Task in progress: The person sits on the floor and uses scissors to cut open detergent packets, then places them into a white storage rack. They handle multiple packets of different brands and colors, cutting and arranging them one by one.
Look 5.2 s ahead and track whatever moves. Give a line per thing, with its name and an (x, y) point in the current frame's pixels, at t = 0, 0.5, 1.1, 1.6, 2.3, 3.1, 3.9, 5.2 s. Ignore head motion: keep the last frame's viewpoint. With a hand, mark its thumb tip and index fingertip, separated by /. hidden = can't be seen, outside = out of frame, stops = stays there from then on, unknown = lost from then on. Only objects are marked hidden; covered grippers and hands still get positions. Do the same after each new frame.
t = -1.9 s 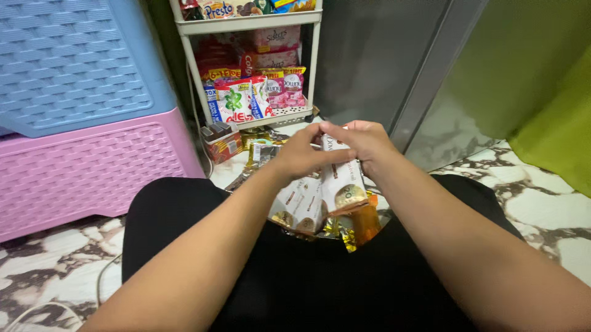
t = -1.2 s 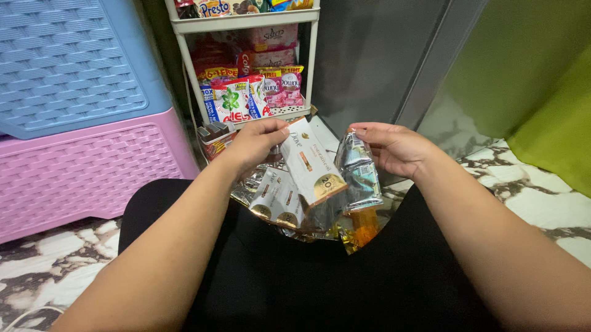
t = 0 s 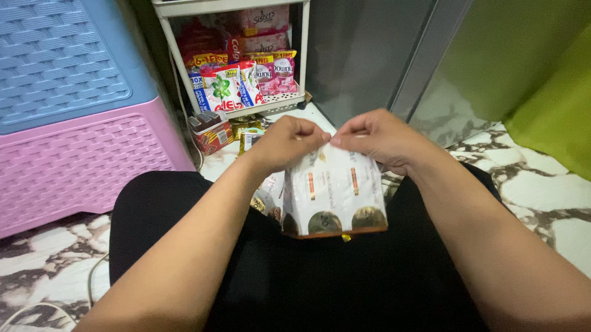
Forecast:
strip of white Dove sachets: (323, 189) (322, 180) (325, 178) (329, 177) (328, 177) (318, 163) (314, 171) (335, 183)
left hand: (327, 138)/(328, 146) (335, 121)/(335, 133) (344, 114)/(346, 138) (354, 100)/(358, 124) (343, 141)/(339, 143) (353, 112)/(350, 123) (357, 133)/(358, 140) (325, 163)/(326, 154)
right hand: (335, 142)/(334, 145) (341, 137)/(334, 136) (358, 115)/(344, 126) (362, 100)/(349, 114) (353, 136)/(343, 136) (366, 104)/(354, 115) (367, 122)/(349, 115) (355, 139)/(339, 139)

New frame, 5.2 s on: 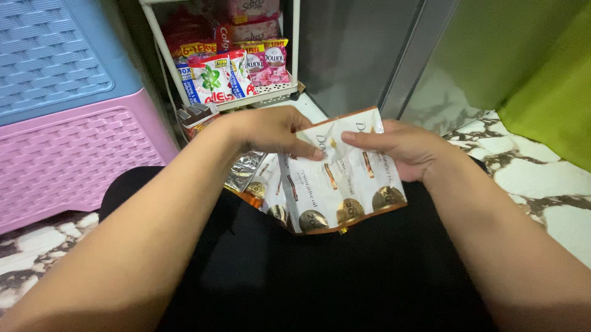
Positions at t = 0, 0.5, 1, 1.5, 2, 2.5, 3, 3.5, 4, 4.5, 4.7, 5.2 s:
strip of white Dove sachets: (332, 180) (337, 174) (346, 172) (340, 172) (329, 187) (327, 195) (318, 186) (297, 176) (328, 188) (339, 192) (333, 182) (340, 196)
single Dove sachet: hidden hidden hidden (388, 118) (395, 145) (382, 166) (369, 144) (348, 178) hidden hidden hidden hidden
left hand: (322, 160)/(323, 151) (346, 102)/(343, 128) (345, 85)/(356, 109) (351, 105)/(356, 119) (350, 131)/(356, 133) (351, 174)/(357, 169) (330, 156)/(334, 157) (319, 117)/(295, 150) (321, 157)/(319, 153) (326, 135)/(321, 145) (336, 117)/(341, 136) (328, 132)/(331, 148)
right hand: (351, 135)/(335, 136) (352, 100)/(346, 107) (368, 83)/(358, 95) (362, 109)/(353, 103) (367, 128)/(357, 109) (379, 176)/(351, 148) (372, 164)/(354, 145) (374, 150)/(370, 149) (357, 157)/(342, 153) (343, 136)/(339, 136) (344, 124)/(340, 123) (341, 135)/(338, 136)

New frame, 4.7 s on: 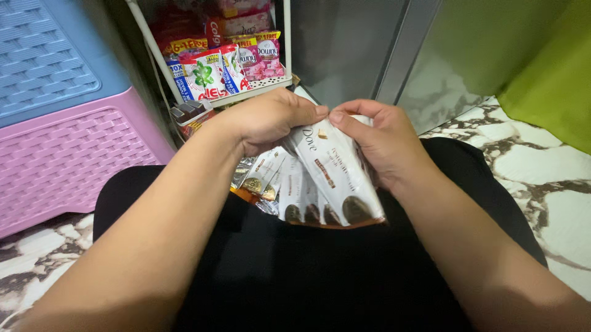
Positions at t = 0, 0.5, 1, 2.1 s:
strip of white Dove sachets: (325, 175) (333, 189) (344, 182) (339, 172)
left hand: (326, 109)/(331, 128) (318, 125)/(322, 141) (329, 117)/(334, 133) (336, 131)/(338, 136)
right hand: (333, 115)/(329, 114) (331, 127)/(328, 128) (349, 117)/(330, 125) (360, 133)/(347, 125)

